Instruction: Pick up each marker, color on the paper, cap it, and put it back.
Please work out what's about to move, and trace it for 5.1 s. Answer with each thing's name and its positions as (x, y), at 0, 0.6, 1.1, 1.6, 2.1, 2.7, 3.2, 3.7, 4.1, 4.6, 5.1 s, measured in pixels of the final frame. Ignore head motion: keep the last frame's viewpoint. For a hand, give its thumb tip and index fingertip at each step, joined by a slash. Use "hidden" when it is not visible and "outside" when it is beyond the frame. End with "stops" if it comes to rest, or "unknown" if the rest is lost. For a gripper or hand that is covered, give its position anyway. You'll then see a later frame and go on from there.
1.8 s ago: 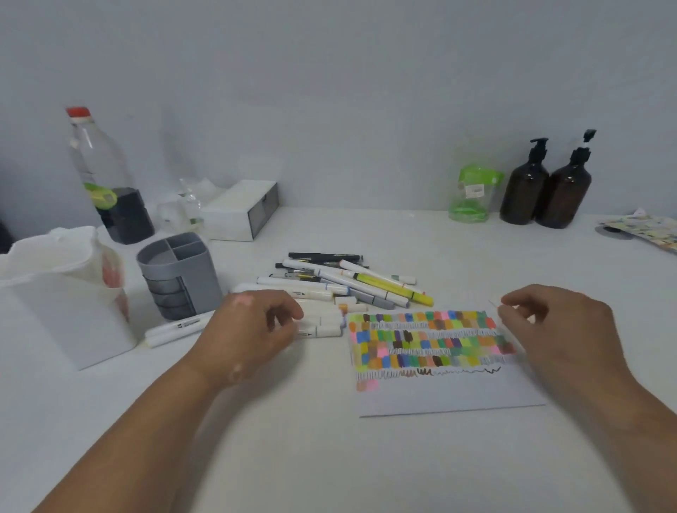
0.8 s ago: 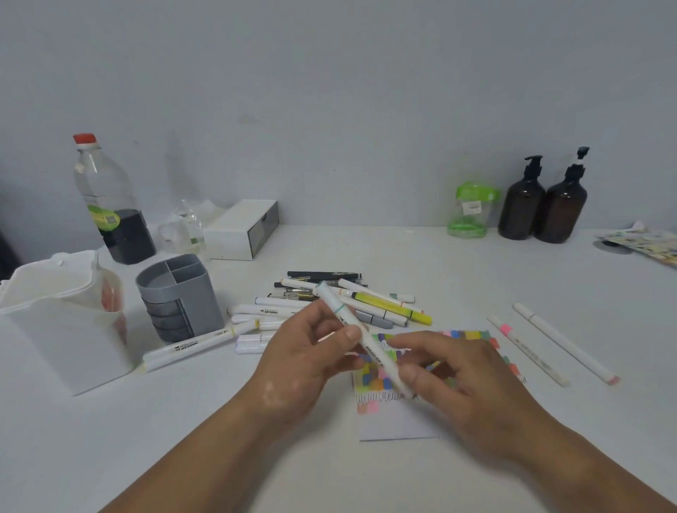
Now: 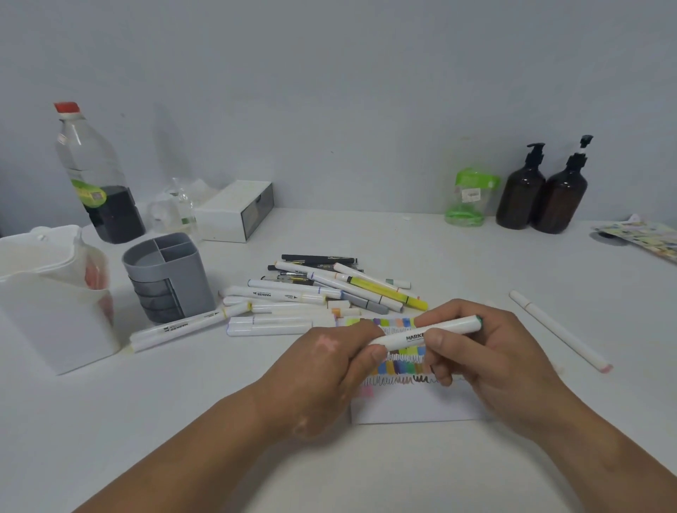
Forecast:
white marker with green tip: (418, 335) (470, 329) (452, 341) (441, 358) (441, 361) (443, 359) (446, 355) (487, 330) (488, 321) (455, 331) (446, 333)
left hand: (382, 344)/(383, 352) (408, 390)/(392, 335) (396, 411)/(385, 356) (392, 407)/(385, 354) (394, 408)/(385, 355) (394, 410)/(385, 355) (393, 411)/(385, 355) (367, 367)/(368, 331) (353, 337)/(349, 325) (381, 356)/(391, 343) (376, 352)/(398, 343)
right hand: (431, 334)/(416, 330) (434, 332)/(439, 341) (401, 361)/(400, 363) (401, 377)/(392, 373) (397, 382)/(391, 379) (403, 378)/(396, 374) (405, 375)/(399, 374) (432, 341)/(429, 339) (447, 325)/(438, 321) (422, 343)/(420, 337) (418, 344)/(413, 337)

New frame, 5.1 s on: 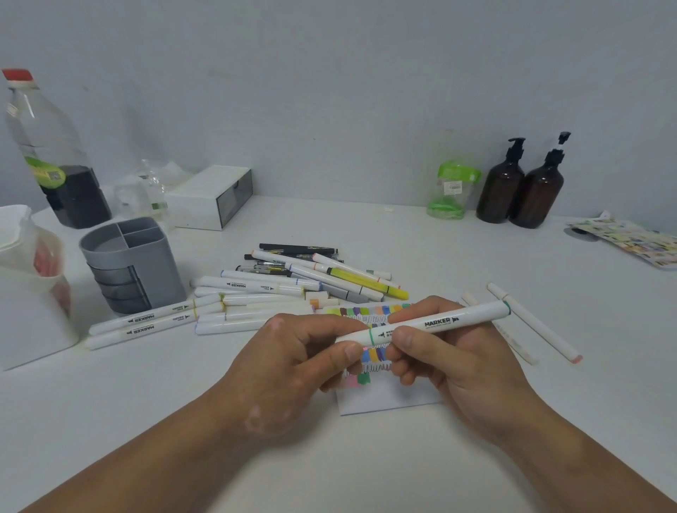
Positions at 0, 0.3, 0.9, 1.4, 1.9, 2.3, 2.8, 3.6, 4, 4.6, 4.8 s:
white marker with green tip: (423, 324) (372, 318) (464, 304) (498, 310) (507, 336) stops
white marker with blue tip: (233, 327) (233, 327) (233, 327) (301, 323) (305, 305) (325, 302) (379, 315) (446, 316) (426, 344) (401, 360) (402, 360)
left hand: (354, 345)/(376, 335) (328, 318)/(345, 307) (284, 310)/(287, 299) (280, 328)/(283, 319) (315, 300)/(321, 289) (332, 309)/(332, 306) (352, 336)/(366, 319) (383, 377)/(370, 337) (367, 415)/(359, 352) (366, 410)/(357, 349) (366, 409)/(358, 349)
right hand: (396, 336)/(391, 329) (419, 321)/(399, 313) (468, 323)/(473, 327) (488, 329)/(506, 328) (406, 344)/(412, 345) (378, 335)/(367, 335) (395, 331)/(407, 329) (397, 334)/(402, 338) (377, 369)/(377, 367) (369, 374)/(370, 371) (370, 372)/(370, 368)

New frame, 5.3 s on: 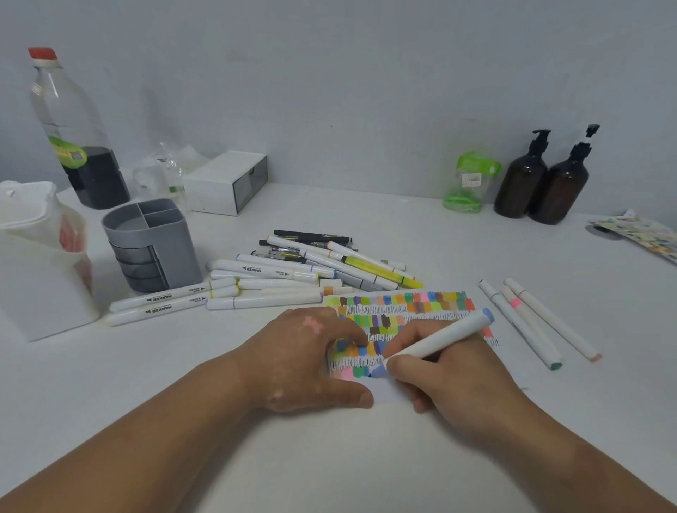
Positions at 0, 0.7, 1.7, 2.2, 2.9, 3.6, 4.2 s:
white marker with blue tip: (434, 343) (437, 340) (485, 299) (443, 315) (413, 324) (495, 306) hidden
white marker with purple tip: (263, 300) (263, 300) (263, 300) (263, 300) (263, 300) (292, 299) (320, 302)
left hand: (378, 395)/(371, 338) (379, 398)/(373, 337) (341, 317)/(342, 294) (367, 329)/(386, 313) (346, 307)/(366, 300) (279, 297)/(288, 289) (330, 281)/(333, 261)
right hand: (386, 362)/(388, 361) (391, 359)/(393, 361) (440, 309)/(441, 305) (418, 322)/(412, 314) (472, 292)/(406, 312) (504, 322)/(502, 313) (422, 321)/(429, 327)

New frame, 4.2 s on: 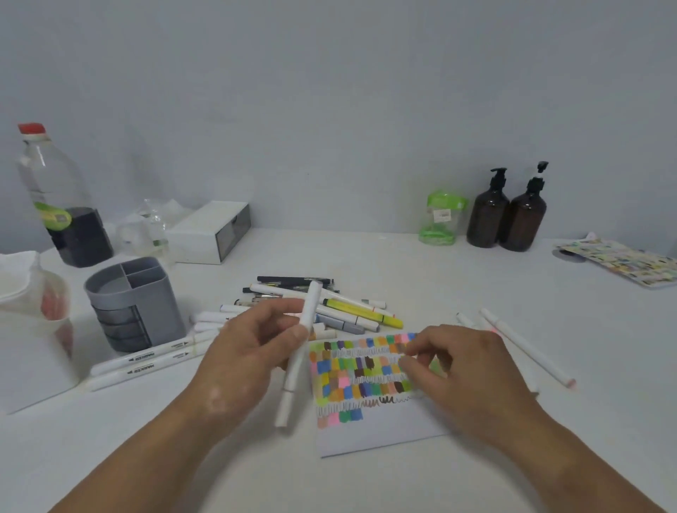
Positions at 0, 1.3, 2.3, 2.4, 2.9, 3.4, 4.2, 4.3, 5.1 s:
white marker with purple tip: (298, 353) (384, 362) (404, 375) (402, 376) (398, 382) (400, 380) (405, 378) (407, 377) (453, 339)
left hand: (309, 330)/(311, 310) (365, 375)/(371, 369) (361, 435)/(356, 382) (362, 435)/(356, 381) (362, 435)/(355, 381) (363, 435)/(357, 381) (361, 436)/(356, 379) (362, 436)/(357, 379) (314, 346)/(321, 333)
right hand: (401, 362)/(408, 367) (373, 381)/(373, 363) (368, 399)/(372, 395) (364, 399)/(367, 397) (365, 409)/(360, 406) (365, 408)/(362, 408) (370, 401)/(370, 400) (369, 405)/(369, 406) (420, 347)/(414, 344)

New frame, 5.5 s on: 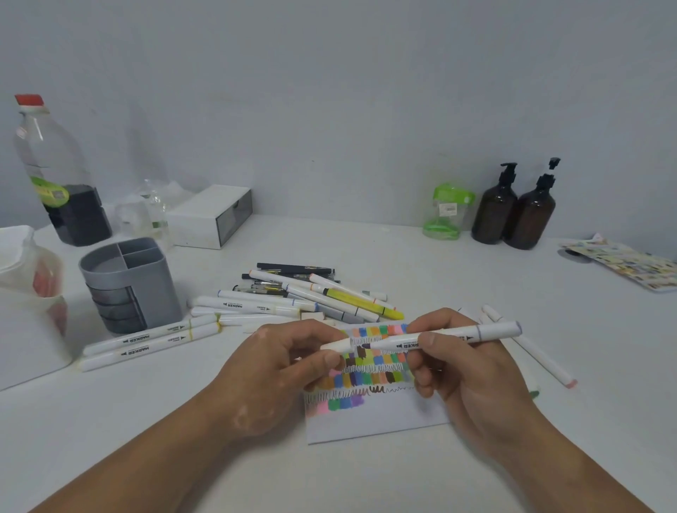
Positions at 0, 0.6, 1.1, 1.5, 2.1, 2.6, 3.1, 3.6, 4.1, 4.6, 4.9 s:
white marker with purple tip: (425, 340) (408, 349) (400, 401) (461, 372) (456, 336) (443, 337) stops
white marker with pale yellow tip: (246, 307) (246, 307) (246, 307) (246, 307) (247, 299) (293, 279) (354, 341) (388, 346) (414, 359) (434, 362) (426, 369)
left hand: (337, 353)/(349, 344) (341, 359)/(358, 356) (338, 365)/(356, 346) (320, 348)/(320, 346) (260, 299)/(268, 292) (295, 279)/(297, 274) (340, 329)/(344, 324) (357, 364)/(368, 346) (389, 374)/(387, 365) (374, 425)/(369, 366) (374, 427)/(369, 364)
right hand: (416, 344)/(408, 340) (380, 351)/(377, 344) (388, 384)/(371, 369) (444, 358)/(438, 348) (464, 357)/(457, 345) (385, 389)/(387, 392) (412, 374)/(393, 363) (405, 347)/(401, 336) (379, 369)/(391, 363) (389, 384)/(384, 382) (382, 389)/(378, 385)

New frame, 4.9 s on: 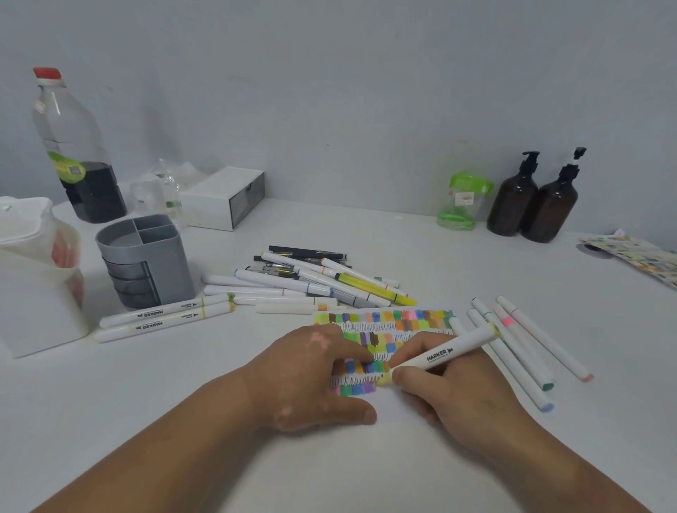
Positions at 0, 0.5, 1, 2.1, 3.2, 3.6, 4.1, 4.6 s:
white marker with pale yellow tip: (440, 354) (439, 356) (441, 353) (452, 349) (452, 330) (447, 329) (431, 339) (484, 369)
left hand: (384, 410)/(380, 348) (384, 410)/(381, 349) (383, 409)/(381, 349) (381, 414)/(380, 352) (371, 346)/(385, 329) (379, 352)/(391, 333) (364, 340)/(379, 325) (398, 410)/(389, 346)
right hand: (393, 373)/(390, 369) (396, 378)/(392, 377) (399, 373)/(395, 372) (408, 365)/(404, 366) (426, 335)/(421, 329) (423, 337)/(412, 334) (490, 291)/(399, 326) (455, 343)/(456, 332)

